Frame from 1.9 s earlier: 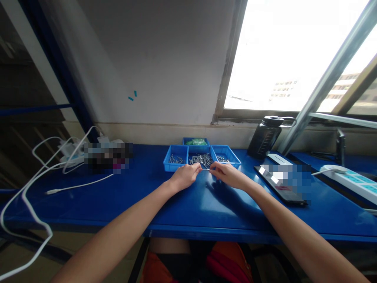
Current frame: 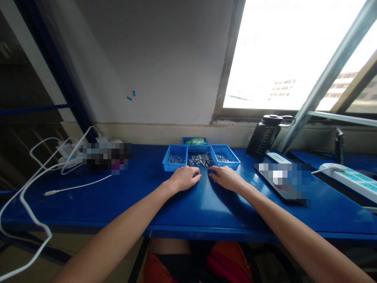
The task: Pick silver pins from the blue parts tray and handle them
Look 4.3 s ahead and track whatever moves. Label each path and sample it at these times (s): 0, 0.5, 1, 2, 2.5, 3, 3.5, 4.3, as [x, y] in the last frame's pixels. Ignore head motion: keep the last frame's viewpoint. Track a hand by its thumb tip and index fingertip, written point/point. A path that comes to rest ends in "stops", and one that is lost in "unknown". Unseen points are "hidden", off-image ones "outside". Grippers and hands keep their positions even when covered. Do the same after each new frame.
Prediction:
right hand: [210, 174]/[209, 170] [213, 174]/[213, 175] [210, 177]/[208, 178] [208, 175]/[206, 178] [207, 178]/[205, 177] [209, 173]/[210, 175] stops

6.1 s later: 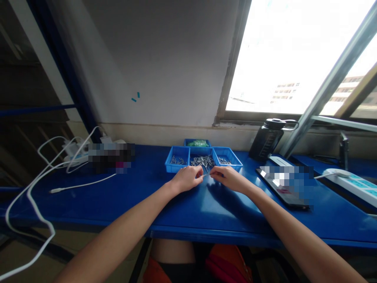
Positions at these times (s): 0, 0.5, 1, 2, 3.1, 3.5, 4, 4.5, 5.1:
silver pin: [207, 174] [208, 172] [207, 172] [206, 176] [207, 173] [207, 174] [207, 174] [207, 174] [222, 159]
right hand: [211, 176]/[211, 178] [213, 172]/[213, 179] [212, 174]/[212, 178] [213, 177]/[212, 180] [213, 171]/[216, 180] [213, 173]/[213, 180] [212, 175]/[212, 180] [213, 176]/[214, 178] [223, 162]/[225, 164]

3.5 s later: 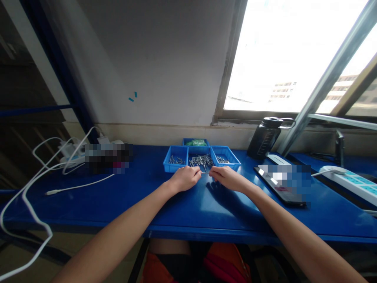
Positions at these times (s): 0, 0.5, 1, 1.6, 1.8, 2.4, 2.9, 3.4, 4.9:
silver pin: [205, 173] [205, 173] [205, 173] [221, 158] hidden hidden hidden hidden hidden
right hand: [211, 173]/[212, 179] [211, 174]/[211, 179] [211, 175]/[213, 177] [221, 161]/[223, 163] [210, 172]/[209, 172] [207, 178]/[204, 178] [206, 183]/[204, 184] [207, 179]/[206, 179] [216, 175]/[225, 178]

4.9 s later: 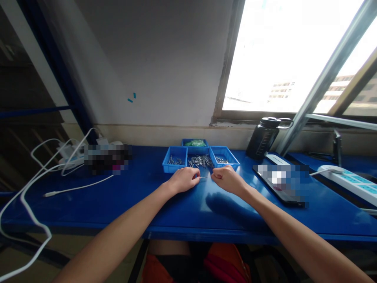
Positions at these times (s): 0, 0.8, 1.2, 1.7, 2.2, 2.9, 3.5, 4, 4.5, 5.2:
right hand: [215, 175]/[224, 179] [212, 171]/[219, 176] [208, 172]/[215, 175] [208, 176]/[206, 179] [207, 174]/[206, 176] [205, 178]/[206, 183] [206, 178]/[205, 182] [209, 176]/[209, 178] [206, 181]/[208, 183] [205, 177]/[206, 177]

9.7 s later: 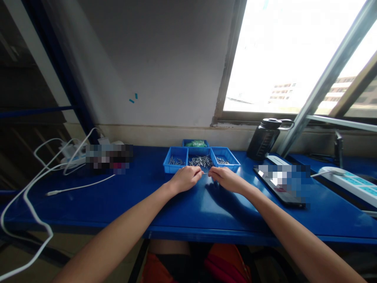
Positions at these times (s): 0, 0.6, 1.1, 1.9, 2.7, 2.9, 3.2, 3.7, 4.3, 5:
silver pin: [205, 173] [204, 173] [204, 175] [205, 174] [205, 175] [205, 175] [205, 176] [205, 173] [218, 162] hidden
right hand: [211, 173]/[209, 178] [211, 173]/[208, 179] [209, 177]/[209, 180] [210, 174]/[208, 178] [210, 175]/[208, 179] [210, 175]/[209, 179] [210, 178]/[209, 180] [211, 173]/[209, 179] [218, 165]/[217, 168] [213, 170]/[210, 169]

